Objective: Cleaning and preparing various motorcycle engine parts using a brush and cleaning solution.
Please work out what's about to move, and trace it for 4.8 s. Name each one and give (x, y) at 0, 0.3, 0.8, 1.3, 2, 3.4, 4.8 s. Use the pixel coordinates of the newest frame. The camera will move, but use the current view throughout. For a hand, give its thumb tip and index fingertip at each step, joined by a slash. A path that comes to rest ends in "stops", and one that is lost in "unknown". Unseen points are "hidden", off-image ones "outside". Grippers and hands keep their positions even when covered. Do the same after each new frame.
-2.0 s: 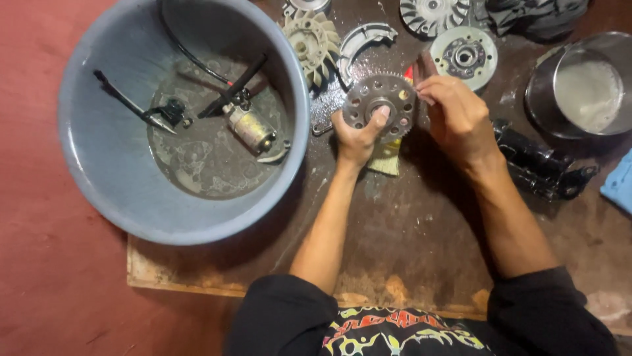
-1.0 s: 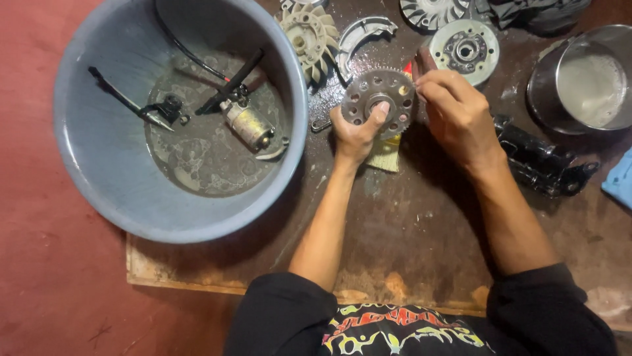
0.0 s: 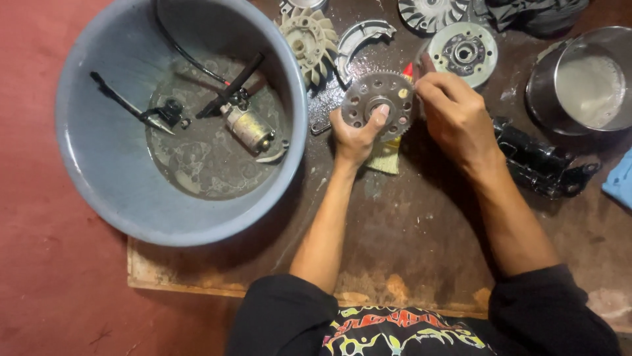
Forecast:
toothed metal gear with holes: (378, 106) (380, 105) (381, 106) (381, 107) (380, 108) (382, 108) (390, 116)
folded piece of sandpaper: (425, 68) (426, 66) (430, 65) (423, 68) (424, 67) (421, 70) (407, 100)
left hand: (384, 109)/(385, 96) (385, 109)/(385, 99) (385, 109)/(386, 97) (386, 112)/(387, 99) (385, 112)/(385, 99) (388, 112)/(389, 98) (402, 121)/(398, 108)
right hand: (427, 92)/(420, 85) (428, 91)/(423, 85) (439, 84)/(432, 80) (431, 92)/(424, 86) (425, 95)/(419, 87) (427, 95)/(421, 87) (402, 103)/(423, 100)

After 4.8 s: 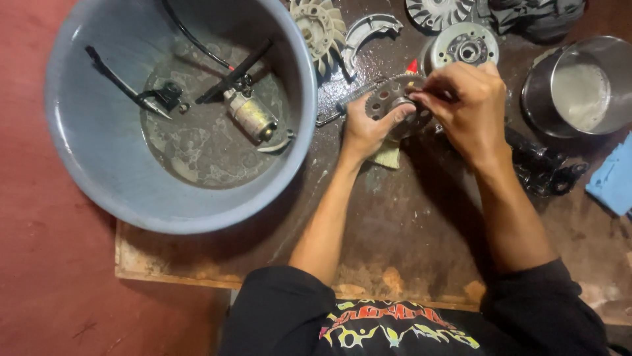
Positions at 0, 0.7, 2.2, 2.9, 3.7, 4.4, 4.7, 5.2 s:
toothed metal gear with holes: (398, 106) (402, 102) (398, 110) (403, 106) (398, 87) (401, 101) stops
folded piece of sandpaper: (417, 89) (426, 82) (410, 84) (500, 64) (447, 94) (422, 78) (450, 56) (606, 42)
left hand: (411, 111)/(405, 99) (411, 113)/(402, 85) (407, 111)/(402, 96) (403, 111)/(401, 90) (378, 84)/(390, 71) (407, 109)/(407, 90) (400, 106)/(399, 86) (402, 108)/(403, 90)
right hand: (412, 92)/(433, 90) (431, 91)/(438, 82) (421, 93)/(426, 88) (512, 53)/(513, 40) (430, 94)/(436, 91) (426, 83)/(434, 73) (453, 70)/(458, 66) (615, 52)/(616, 47)

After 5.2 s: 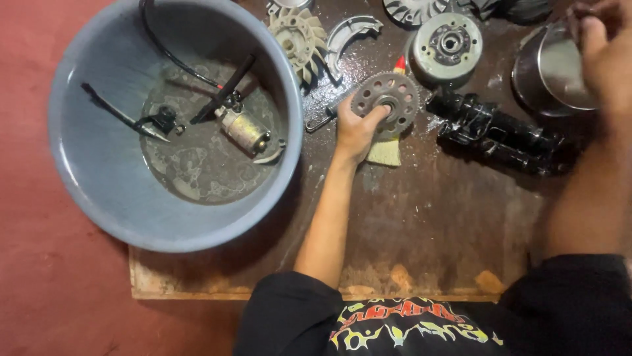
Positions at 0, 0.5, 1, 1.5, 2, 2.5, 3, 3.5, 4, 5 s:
folded piece of sandpaper: (583, 20) (550, 64) (613, 47) (587, 42) (546, 33) (398, 75) (404, 99) (409, 93) (411, 67) (417, 81)
right hand: (594, 28)/(593, 23) (539, 76)/(537, 61) (586, 44)/(602, 46) outside/(615, 57) (540, 61)/(555, 15) (400, 81)/(412, 73) (421, 98)/(416, 83) (417, 90)/(420, 75) (405, 85)/(404, 62) (408, 101)/(418, 88)

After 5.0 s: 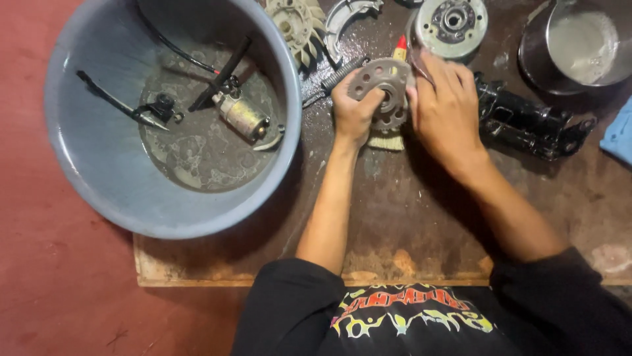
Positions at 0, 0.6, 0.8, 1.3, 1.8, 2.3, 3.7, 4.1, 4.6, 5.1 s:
toothed metal gear with holes: (382, 95) (379, 100) (382, 101) (385, 95) (382, 92) (371, 94) (353, 92) (362, 86) (365, 86) (359, 95)
folded piece of sandpaper: (420, 65) (420, 81) (426, 60) (406, 74) (405, 70) hidden (356, 89) (366, 92) (357, 85) (368, 62)
left hand: (381, 90)/(378, 69) (370, 79)/(366, 78) (370, 78)/(371, 84) (380, 79)/(376, 89) (373, 83)/(361, 94) (359, 86)/(369, 74) (318, 82)/(356, 39) (330, 72)/(365, 52) (330, 68)/(378, 42) (332, 65)/(392, 56)
right hand: (411, 87)/(421, 73) (419, 84)/(415, 83) (435, 64)/(426, 66) (396, 84)/(395, 91) (391, 83)/(391, 82) (384, 103)/(381, 93) (354, 112)/(363, 64) (353, 104)/(367, 57) (361, 92)/(356, 65) (354, 106)/(345, 81)

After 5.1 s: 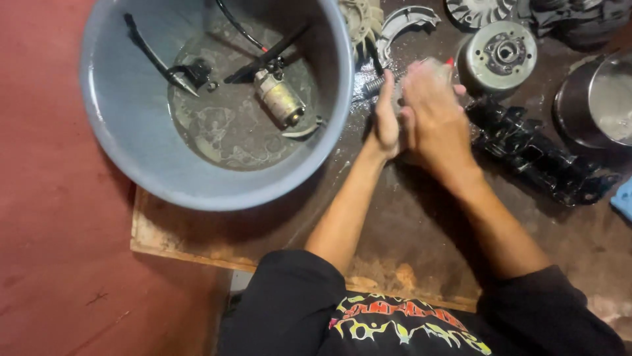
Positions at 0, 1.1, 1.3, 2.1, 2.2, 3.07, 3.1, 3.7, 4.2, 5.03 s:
toothed metal gear with holes: (403, 103) (417, 111) (421, 101) (435, 101) (430, 95) (432, 104) (433, 101) (430, 105) (424, 93) (412, 93)
folded piece of sandpaper: (427, 71) (448, 66) (462, 54) (422, 80) (417, 88) (451, 87) (450, 88) (472, 75) (449, 76) (438, 77)
left hand: (385, 68)/(443, 72) (402, 73)/(456, 71) (398, 77)/(435, 78) (391, 71)/(432, 82) (377, 65)/(430, 76) (415, 74)/(437, 78) (415, 76)/(438, 80) (416, 79)/(438, 79) (394, 69)/(429, 67) (390, 69)/(421, 73)
right hand: (401, 113)/(398, 86) (426, 105)/(435, 69) (425, 110)/(436, 68) (408, 133)/(417, 90) (412, 140)/(410, 97) (456, 109)/(465, 65) (455, 107)/(464, 62) (447, 120)/(452, 83) (450, 112)/(462, 67) (429, 112)/(432, 75)

